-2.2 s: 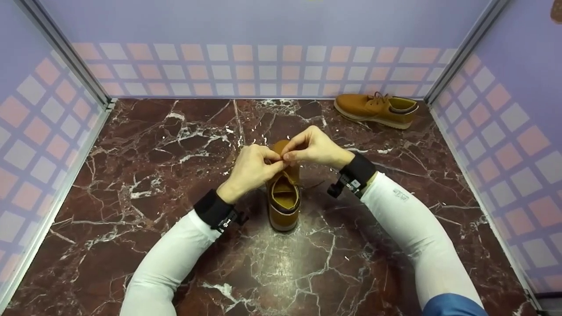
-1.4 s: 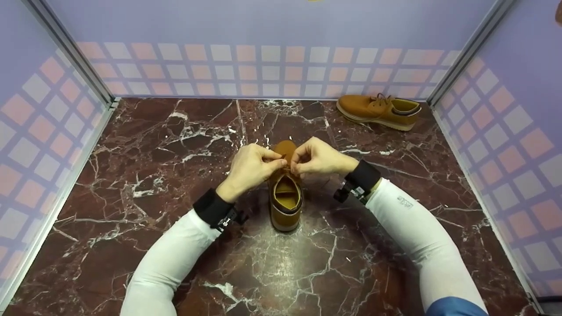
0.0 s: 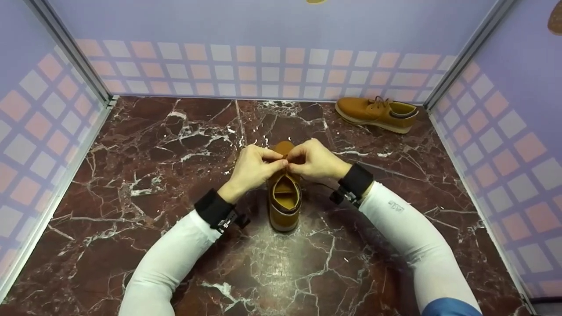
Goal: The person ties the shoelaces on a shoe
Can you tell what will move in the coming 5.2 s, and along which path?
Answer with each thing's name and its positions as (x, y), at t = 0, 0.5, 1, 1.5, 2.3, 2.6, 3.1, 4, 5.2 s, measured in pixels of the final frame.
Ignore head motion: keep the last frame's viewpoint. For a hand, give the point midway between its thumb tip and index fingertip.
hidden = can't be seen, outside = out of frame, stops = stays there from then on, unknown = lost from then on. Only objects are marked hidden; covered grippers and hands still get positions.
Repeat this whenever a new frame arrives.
left hand: (284, 157) (284, 158) (283, 158) (283, 159) (284, 158) (282, 159) (284, 159) (271, 169) (273, 167)
right hand: (283, 163) (283, 166) (286, 159) (289, 153) (282, 158) (282, 159) (286, 156) (297, 165) (306, 163)

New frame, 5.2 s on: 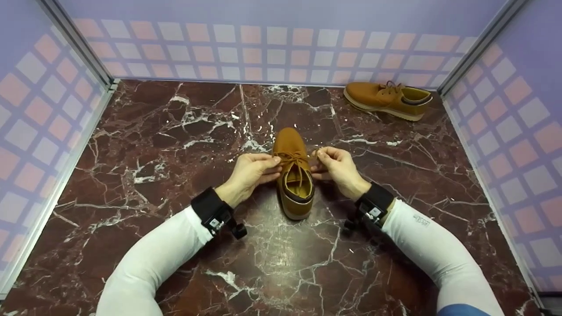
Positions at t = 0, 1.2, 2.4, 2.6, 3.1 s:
tan leather lace-up shoe: (293, 173) (283, 155) (255, 120) stops
left hand: (278, 155) (250, 134) (236, 97) (237, 97) (252, 92)
right hand: (312, 151) (298, 135) (255, 96) (253, 94) (319, 78)

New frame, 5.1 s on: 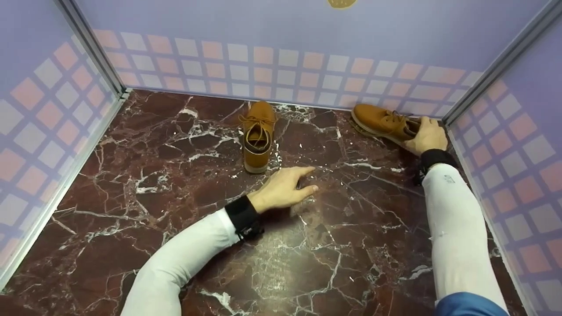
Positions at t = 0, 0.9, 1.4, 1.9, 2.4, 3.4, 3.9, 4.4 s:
tan leather lace-up shoe: (392, 126) (385, 129) (358, 138) (332, 155) (322, 163) (312, 188) stops
left hand: (312, 174) (315, 175) (318, 174) (320, 170) (316, 160) (304, 181) (293, 181) (294, 182)
right hand: (409, 129) (398, 133) (373, 143) (348, 160) (329, 174) (312, 210) (317, 181) (312, 174)

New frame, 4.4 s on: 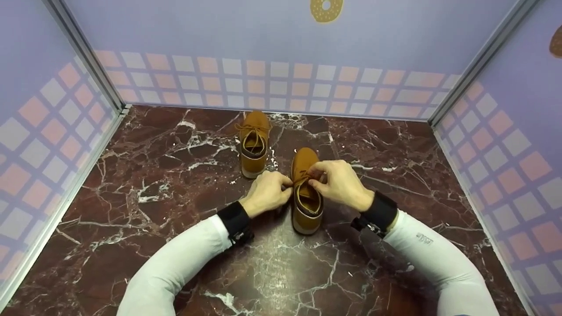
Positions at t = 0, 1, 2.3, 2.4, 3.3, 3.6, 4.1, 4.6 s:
left hand: (290, 184) (309, 150) (306, 156) (307, 153) (315, 150) (315, 159) (309, 154) (310, 150)
right hand: (307, 176) (311, 163) (355, 126) (354, 124) (314, 115) (302, 112) (305, 142) (322, 175)

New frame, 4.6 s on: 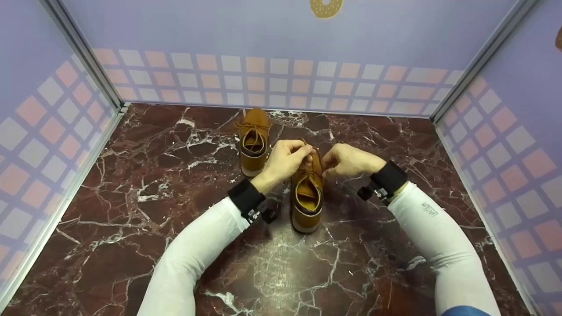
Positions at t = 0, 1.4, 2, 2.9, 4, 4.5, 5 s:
left hand: (310, 148) (307, 151) (308, 153) (309, 155) (279, 131) (278, 151) (270, 153)
right hand: (323, 173) (309, 172) (316, 159) (312, 153) (342, 131) (346, 151) (346, 157)

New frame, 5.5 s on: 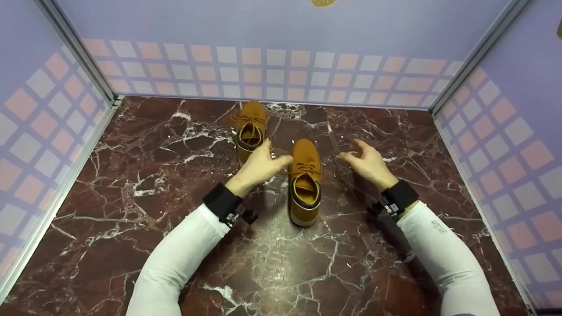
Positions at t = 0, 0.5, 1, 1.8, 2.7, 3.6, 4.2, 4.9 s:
left hand: (277, 146) (289, 169) (287, 173) (292, 167) (304, 154) stops
right hand: (342, 145) (318, 167) (316, 171) (318, 175) (317, 176) (321, 172) (329, 143) (313, 130)

